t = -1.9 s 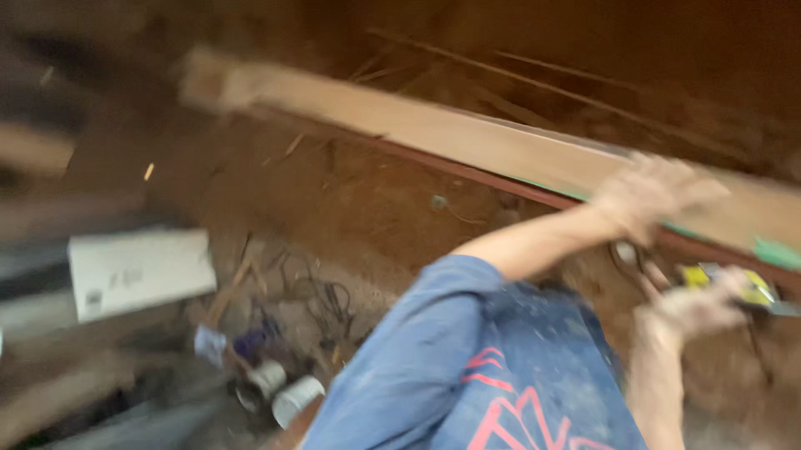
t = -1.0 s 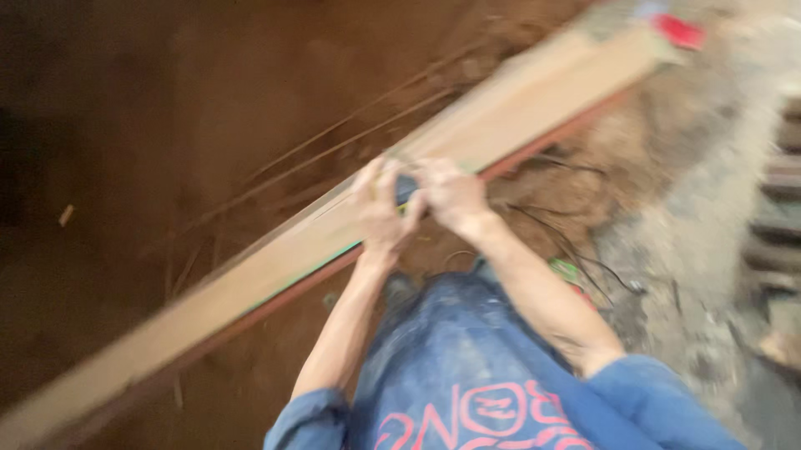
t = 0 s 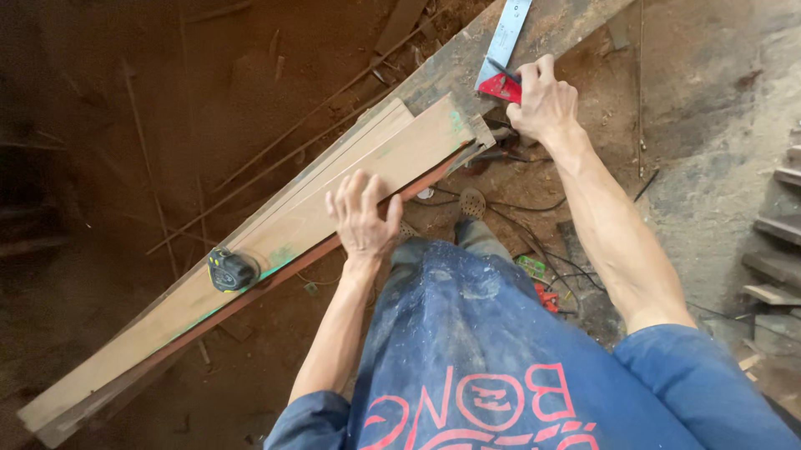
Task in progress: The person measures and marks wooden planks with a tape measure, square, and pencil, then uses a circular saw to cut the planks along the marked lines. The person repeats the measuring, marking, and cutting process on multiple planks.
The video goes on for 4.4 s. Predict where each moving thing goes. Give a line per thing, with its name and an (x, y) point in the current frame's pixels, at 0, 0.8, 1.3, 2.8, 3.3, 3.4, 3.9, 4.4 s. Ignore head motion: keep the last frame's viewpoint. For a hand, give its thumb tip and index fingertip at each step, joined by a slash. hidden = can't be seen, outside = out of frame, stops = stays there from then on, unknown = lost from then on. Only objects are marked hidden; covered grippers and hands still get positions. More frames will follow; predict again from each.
try square with red handle: (498, 69) (486, 135) (463, 125) (419, 97) (475, 31) (511, 16) (574, 21) (528, 34)
dark pencil: (503, 70) hidden hidden (527, 189) (537, 111) (555, 81) (572, 45) (558, 126)
left hand: (397, 196)/(374, 177) (443, 187)/(447, 151) (439, 209)/(459, 153) (401, 107)/(397, 98) (432, 74)/(425, 58) (450, 95)/(402, 46) (433, 165)/(426, 105) (447, 159)/(404, 114)
right hand: (519, 104)/(525, 74) (458, 196)/(451, 199) (449, 182)/(443, 175) (496, 191)/(498, 193) (511, 127)/(527, 143) (531, 96)/(540, 113) (551, 58)/(561, 68) (537, 133)/(550, 147)

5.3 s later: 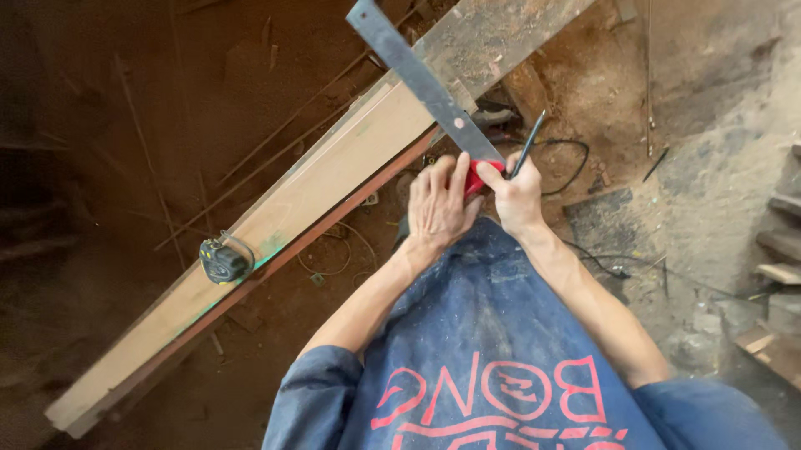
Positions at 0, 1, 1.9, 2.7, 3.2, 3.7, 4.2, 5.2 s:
try square with red handle: (456, 122) (427, 94) (431, 86) (431, 83) (432, 81) (431, 83) (429, 82) (568, 20)
dark pencil: (527, 145) (495, 117) (508, 139) (494, 120) (493, 110) (487, 101) (486, 113) (624, 47)
left hand: (478, 199)/(462, 153) (423, 176)/(429, 116) (427, 167)/(433, 117) (428, 167)/(434, 119) (429, 166)/(433, 117) (429, 168)/(434, 118) (429, 169)/(435, 118) (410, 157)/(380, 111)
right hand: (482, 165)/(508, 172) (442, 120)/(463, 150) (504, 140)/(493, 113) (474, 109)/(473, 96) (476, 102)/(475, 90) (474, 98)/(475, 85) (469, 106)/(468, 94) (590, 37)/(609, 50)

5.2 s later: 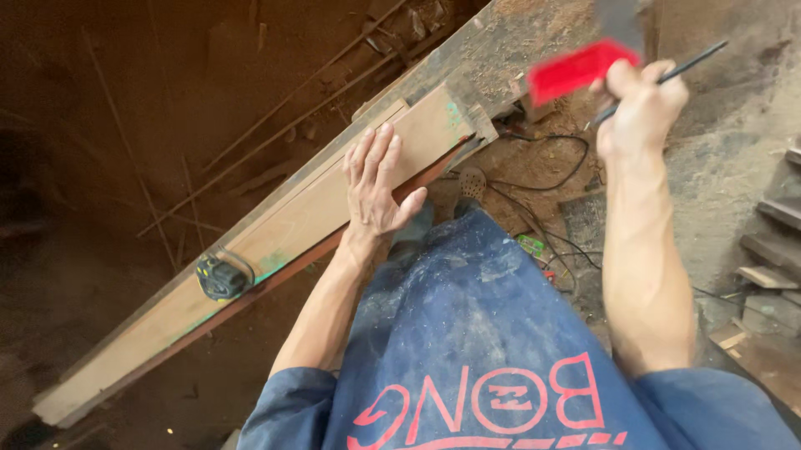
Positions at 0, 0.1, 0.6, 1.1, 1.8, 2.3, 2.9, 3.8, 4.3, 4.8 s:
yellow and black tape measure: (220, 278) (220, 278) (220, 278) (220, 278) (517, 109) (543, 48) (566, 52) stops
try square with red handle: (603, 50) (613, 20) (596, 21) stops
dark pencil: (658, 82) (654, 56) (611, 73) (460, 214) (542, 113) (618, 41) (497, 109) (358, 189) (336, 154) (358, 175)
long plank with reddish edge: (269, 246) (269, 246) (269, 246) (269, 246) (269, 246) (269, 246) (258, 251) (277, 221) (268, 224) (284, 220)
left hand: (425, 185)/(395, 136) (432, 190)/(403, 145) (474, 223)/(466, 202) (323, 236)/(303, 226) (444, 236)/(411, 190) (333, 233)/(323, 192) (285, 264)/(281, 221) (273, 240)/(243, 240) (284, 262)/(251, 203) (299, 262)/(270, 210)
right hand: (623, 67)/(643, 84) (624, 35)/(635, 41) (597, 87)/(584, 88) (445, 223)/(449, 220) (502, 123)/(504, 113) (567, 35)/(592, 55) (357, 214)/(371, 217) (339, 195)/(375, 164) (327, 131)/(351, 124) (371, 135)/(383, 148)

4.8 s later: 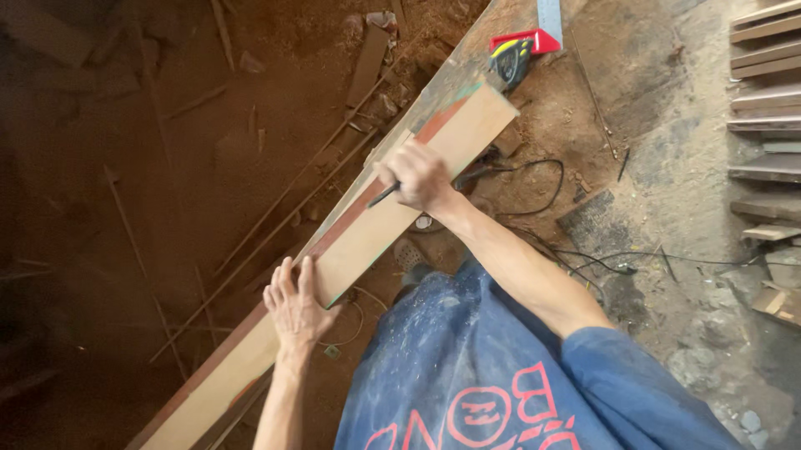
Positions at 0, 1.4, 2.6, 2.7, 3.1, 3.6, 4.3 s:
try square with red handle: (544, 30) (626, 8) (495, 96) (496, 96) (497, 95) (494, 98) (494, 91)
dark pencil: (384, 194) (685, 9) (550, 132) (550, 131) (550, 129) (589, 86) (557, 86)
long plank with reddish edge: (313, 278) (343, 255) (332, 269) stops
left hand: (339, 306)/(306, 256) (490, 160)/(462, 112) (507, 179)/(503, 119) (507, 178)/(503, 120) stops
right hand: (389, 156)/(401, 165) (648, 5)/(645, 16) (528, 132)/(528, 139) (528, 133)/(528, 140) (538, 129)/(533, 135) (577, 82)/(573, 80) (538, 79)/(537, 70)

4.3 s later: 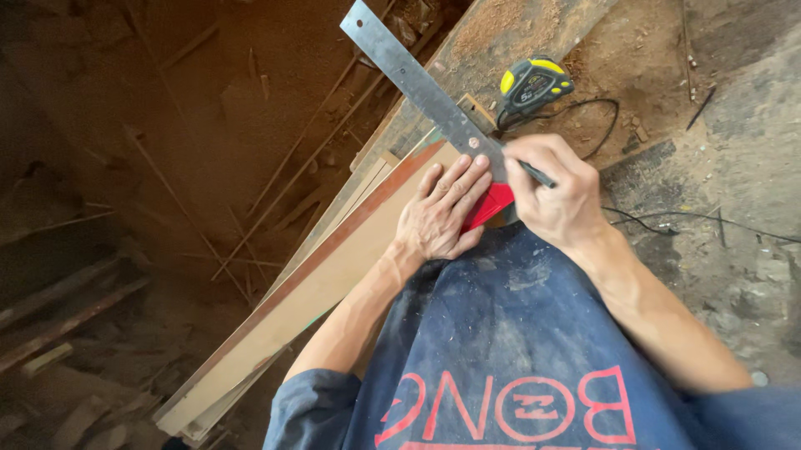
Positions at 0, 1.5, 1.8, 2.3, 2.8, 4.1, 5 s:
yellow and black tape measure: (533, 85) (533, 85) (533, 85) (533, 85) (529, 88) (554, 45) (554, 45)
try square with red handle: (471, 143) (466, 147) (470, 152) outside outside stops
dark pencil: (533, 172) (499, 143) (545, 167) outside hidden (501, 160) (490, 228)
circular saw: (513, 112) (513, 112) (513, 112) (513, 112) (513, 112) (513, 112) (549, 194)
left hand: (480, 231)/(486, 172) (482, 232)/(487, 173) (478, 233)/(485, 172) (479, 197)/(441, 147) (476, 194)/(442, 146) (512, 156)/(508, 156) (500, 223)/(499, 222)
right hand: (513, 157)/(511, 148) (493, 145)/(492, 135) (512, 171)/(528, 175) outside (507, 111)/(544, 77) (512, 162)/(518, 148) (523, 197)/(526, 185)

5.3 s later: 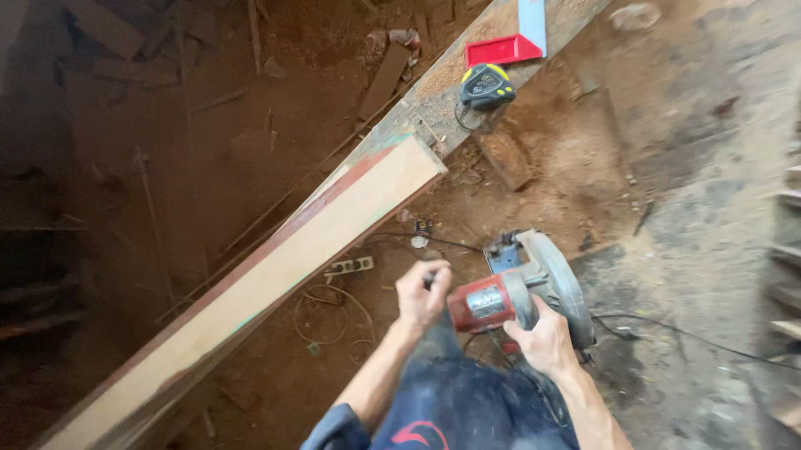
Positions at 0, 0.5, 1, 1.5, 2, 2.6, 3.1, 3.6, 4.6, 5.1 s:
dark pencil: (429, 278) (210, 332) (241, 290) (269, 252) (295, 216) (343, 195) (346, 189) (335, 186) (328, 179) (324, 178)
long plank with reddish edge: (244, 300) (244, 300) (244, 300) (244, 300) (258, 297) (189, 319) (182, 307) stops
circular saw: (523, 295) (261, 253) (146, 287) (146, 250) (385, 225) (504, 239) (516, 236) (498, 223) (493, 208) (488, 200)
left hand: (443, 270)/(443, 264) (217, 307)/(221, 293) (216, 292)/(194, 297) (208, 298)/(189, 304) (312, 214)/(295, 197) (376, 204)/(355, 178) (387, 198)/(350, 178) (374, 191)/(343, 182) (366, 180)/(345, 180) (361, 179)/(337, 186)
right hand: (508, 320)/(516, 300) (320, 317)/(287, 277) (258, 310)/(223, 301) (256, 307)/(226, 298) (375, 305)/(389, 255) (414, 310)/(424, 266) (430, 307)/(439, 261) (422, 296)/(422, 249) (415, 281)/(416, 236) (410, 275)/(411, 232)

